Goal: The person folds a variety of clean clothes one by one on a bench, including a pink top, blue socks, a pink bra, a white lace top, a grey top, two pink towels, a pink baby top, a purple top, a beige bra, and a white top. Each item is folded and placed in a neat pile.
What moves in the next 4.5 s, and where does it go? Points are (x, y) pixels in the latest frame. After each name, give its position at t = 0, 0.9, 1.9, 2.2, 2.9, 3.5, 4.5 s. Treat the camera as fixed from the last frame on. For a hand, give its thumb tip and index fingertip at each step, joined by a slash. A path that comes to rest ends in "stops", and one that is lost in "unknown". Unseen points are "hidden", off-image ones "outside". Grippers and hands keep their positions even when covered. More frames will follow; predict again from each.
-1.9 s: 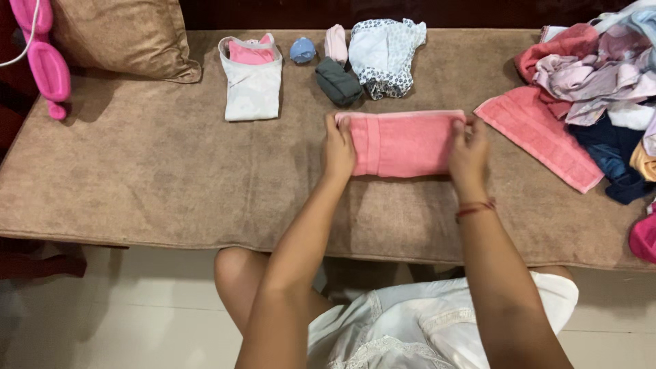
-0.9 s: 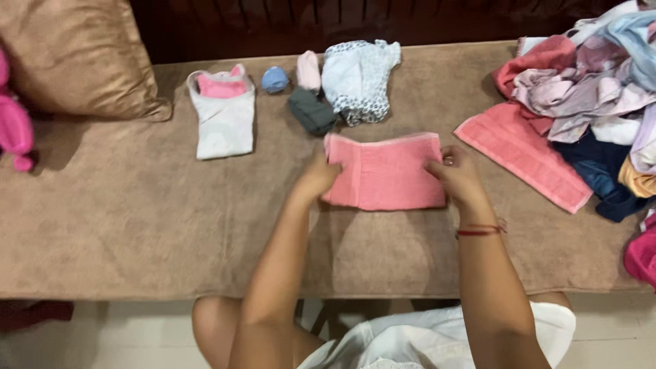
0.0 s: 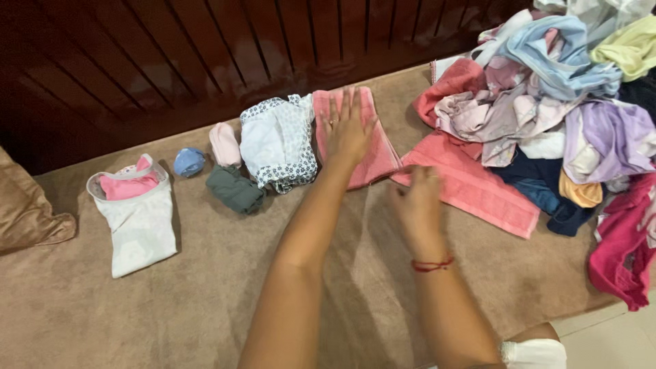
pink towel: (466, 174) (457, 265) (335, 201) (319, 218) (314, 273) (306, 285) (321, 269)
left hand: (377, 119)/(356, 90) (414, 343)/(421, 321) (58, 280)/(53, 271) (138, 366)/(150, 350) (220, 336)/(215, 333) (272, 276)/(278, 272) (263, 356)/(277, 351)
right hand: (394, 190)/(406, 174) outside/(398, 362) (541, 87)/(537, 76) (517, 201)/(501, 188) (414, 244)/(418, 225) (349, 304)/(353, 281) (416, 297)/(412, 286)

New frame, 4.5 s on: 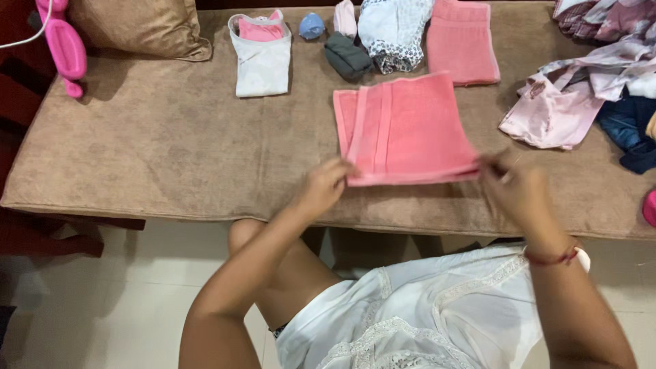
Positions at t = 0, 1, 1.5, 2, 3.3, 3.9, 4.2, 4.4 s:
pink towel: (405, 131) (396, 156) (396, 150) (394, 147) (425, 64) (463, 48) (459, 43) (459, 43)
left hand: (344, 177)/(359, 172) (354, 104)/(341, 98) (362, 205)/(363, 166) (348, 194)/(352, 179) (381, 32)/(370, 18) (470, 19)/outside (495, 72)/(494, 69) (500, 134)/(513, 119)
right hand: (482, 167)/(480, 158) (419, 97)/(421, 91) (429, 174)/(419, 147) (456, 178)/(443, 166) (462, 88)/(475, 82) (460, 78)/(469, 88) (524, 108)/(539, 109) (542, 130)/(574, 133)

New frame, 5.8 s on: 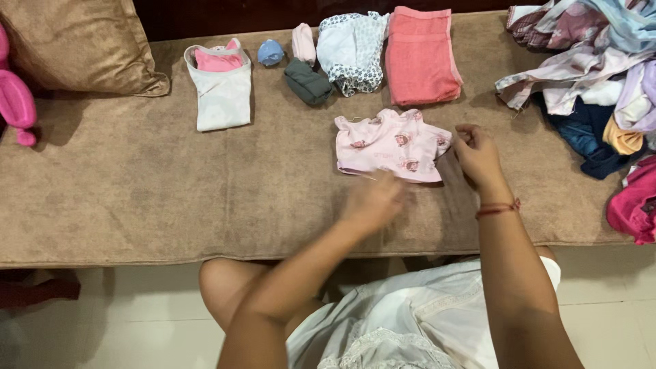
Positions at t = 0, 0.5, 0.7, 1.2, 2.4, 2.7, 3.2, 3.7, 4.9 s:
pale pink printed baby top: (393, 147) (380, 141) (363, 146) (360, 146) (411, 43) (409, 46) (422, 47) stops
purple and white baby top: (638, 97) (638, 97) (638, 97) (638, 97) (638, 97) (638, 97) (638, 97) (650, 94) (352, 155)
left hand: (397, 196)/(396, 181) (399, 173)/(392, 170) (358, 170)/(358, 171) (339, 144)/(312, 135) (435, 62)/(440, 40) (434, 68)/(434, 41) (597, 103)/(605, 95) (644, 130)/(642, 119) (332, 204)/(334, 196)
right hand: (452, 140)/(455, 131) (429, 107)/(439, 98) (374, 100)/(382, 89) (381, 138)/(392, 140) (399, 96)/(427, 73) (389, 109)/(421, 79) (590, 118)/(612, 100) (636, 141)/outside (406, 178)/(391, 174)

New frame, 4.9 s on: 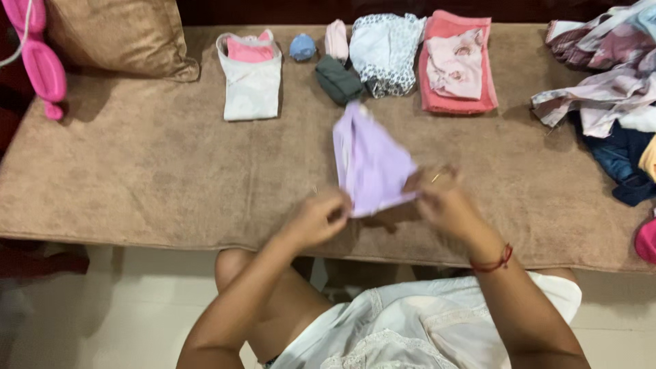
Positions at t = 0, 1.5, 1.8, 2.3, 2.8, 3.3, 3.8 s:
purple and white baby top: (371, 164) (368, 163) (366, 160) (366, 160) (368, 164) (363, 162) (355, 128)
left hand: (347, 212)/(350, 205) (326, 133)/(321, 122) (329, 137)/(310, 119) (341, 157)/(345, 140) (405, 141)/(393, 132) (352, 224)/(355, 194) (323, 117)/(315, 113)
right hand: (425, 194)/(409, 188) (372, 106)/(376, 89) (380, 114)/(384, 105) (389, 153)/(386, 134) (400, 167)/(413, 166) (410, 192)/(394, 182) (375, 99)/(371, 105)

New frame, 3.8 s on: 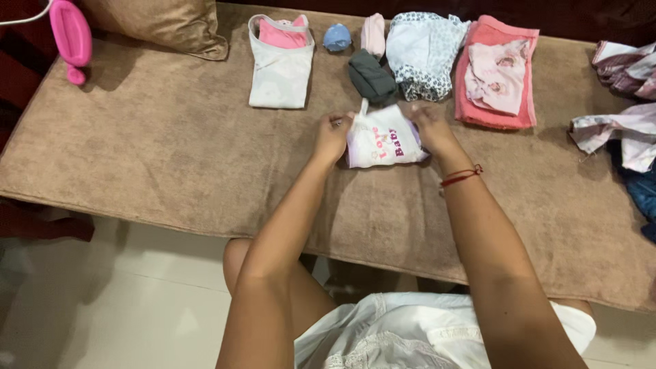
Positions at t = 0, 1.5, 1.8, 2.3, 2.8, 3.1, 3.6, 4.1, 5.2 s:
purple and white baby top: (384, 137) (505, 59) (501, 61) (510, 77) stops
beige underwear: outside outside outside outside outside (623, 214) (486, 156) (409, 202) (452, 135)
left hand: (352, 121)/(343, 116) (493, 82)/(495, 56) (496, 85)/(483, 63) outside outside (601, 207)/(629, 194) (417, 150)/(423, 129) (378, 173)/(375, 164) (358, 121)/(358, 111)
right hand: (410, 111)/(404, 116) (497, 87)/(514, 62) (494, 87)/(510, 65) outside outside outside/(650, 216) (565, 188)/(565, 183) (404, 165)/(393, 154) (579, 123)/(595, 118)

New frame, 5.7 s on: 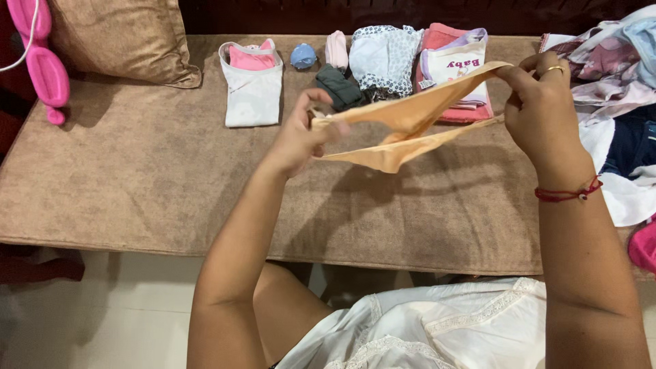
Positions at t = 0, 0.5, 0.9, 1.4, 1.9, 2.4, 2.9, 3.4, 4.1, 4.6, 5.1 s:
beige underwear: (408, 125) (400, 114) (420, 80) (393, 157) (394, 151) (394, 145) (394, 135) (409, 130) (407, 112) (410, 129) (393, 133)
left hand: (329, 122)/(329, 107) (310, 87)/(317, 86) (316, 94)/(317, 87) (329, 169)/(317, 179) (362, 176)/(360, 166) (375, 153)/(372, 151) (377, 138)/(377, 130) (390, 129)/(397, 118) (406, 101)/(401, 89) (404, 137)/(400, 116) (379, 131)/(401, 137)
right hand: (517, 95)/(498, 77) (517, 99)/(506, 82) (527, 96)/(524, 88) (461, 169)/(468, 173) (420, 180)/(424, 167) (410, 157)/(410, 151) (411, 142)/(411, 139) (420, 117)/(419, 112) (420, 138)/(414, 131) (422, 130)/(425, 126) (397, 156)/(403, 135)

